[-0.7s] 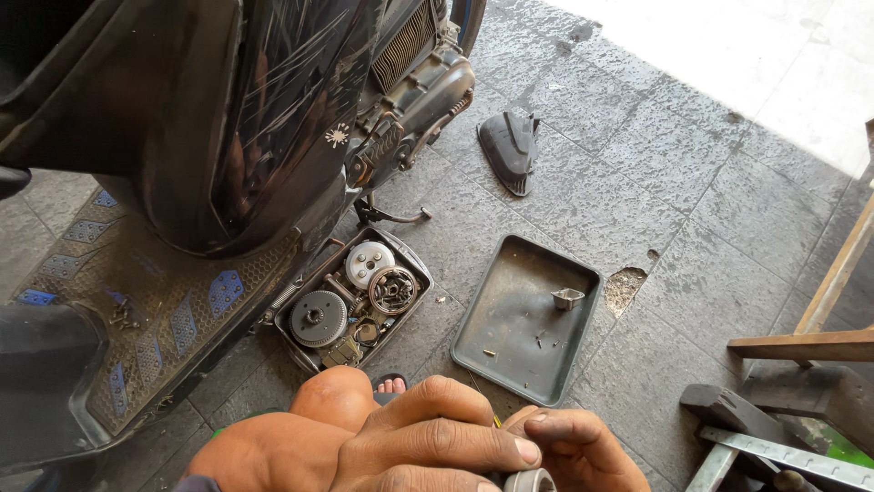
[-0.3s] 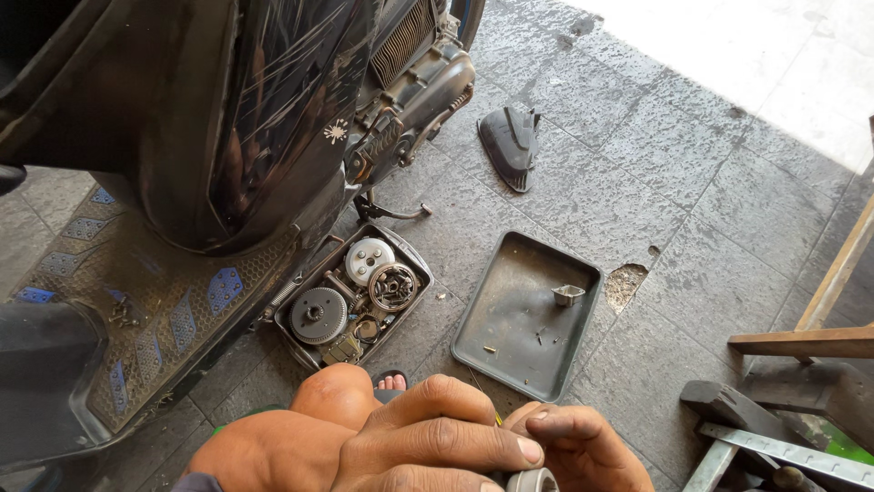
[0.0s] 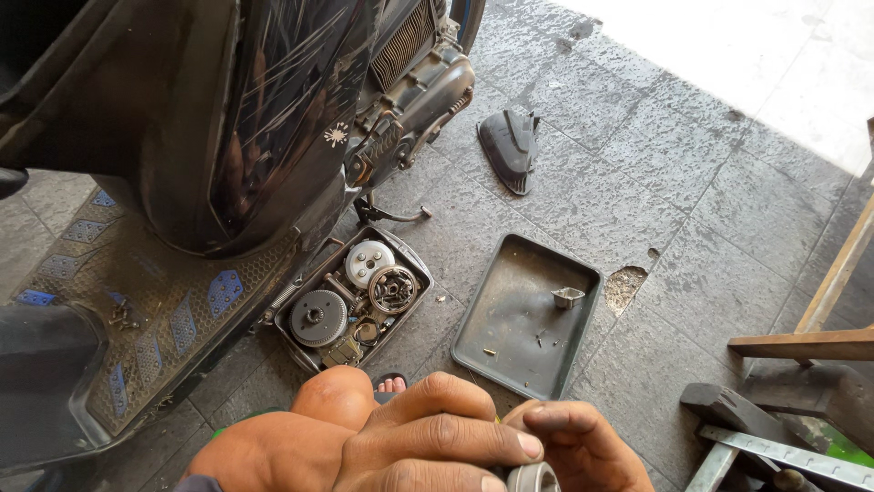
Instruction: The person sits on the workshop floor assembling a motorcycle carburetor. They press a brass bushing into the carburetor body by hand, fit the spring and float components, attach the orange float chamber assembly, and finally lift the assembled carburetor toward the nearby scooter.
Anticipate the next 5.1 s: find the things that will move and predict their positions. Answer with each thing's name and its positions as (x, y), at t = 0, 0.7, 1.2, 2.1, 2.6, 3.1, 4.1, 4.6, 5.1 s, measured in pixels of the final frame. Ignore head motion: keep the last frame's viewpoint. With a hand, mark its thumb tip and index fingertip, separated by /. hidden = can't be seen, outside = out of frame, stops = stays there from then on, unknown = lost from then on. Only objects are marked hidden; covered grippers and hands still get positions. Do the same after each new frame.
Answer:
left hand: outside/(478, 482) (498, 487)/(475, 453) outside/(482, 465) (444, 481)/(479, 472) (511, 489)/(505, 479) (509, 490)/(501, 478) outside/(501, 481) (492, 490)/(499, 479) outside/(503, 481)
right hand: (590, 459)/(535, 414) (577, 449)/(564, 467) (581, 458)/(532, 435) (585, 459)/(527, 430) (586, 465)/(530, 437) (589, 472)/(535, 442) (620, 469)/(535, 438) (605, 468)/(530, 433) (654, 472)/(536, 446)

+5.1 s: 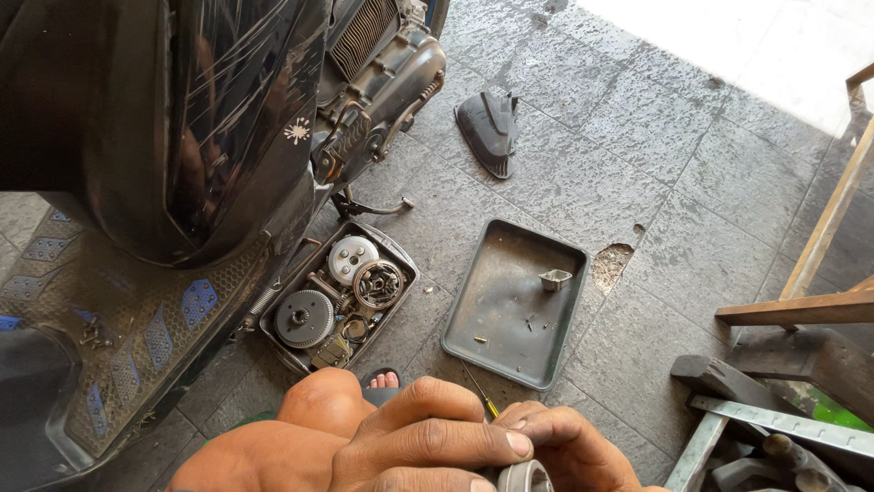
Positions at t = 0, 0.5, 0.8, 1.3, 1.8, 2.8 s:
silver carburetor with orange float: (520, 478) (523, 477) (527, 477) (479, 318) (516, 301) (545, 335)
left hand: outside/(476, 487) outside/(476, 483) outside/(484, 483) (413, 242)/(513, 271) (486, 240)/(547, 263) (515, 293)/(548, 307)
right hand: (636, 458)/(520, 438) (636, 460)/(519, 436) (617, 459)/(515, 431) (567, 365)/(560, 360) (497, 363)/(569, 268) (515, 377)/(574, 300)

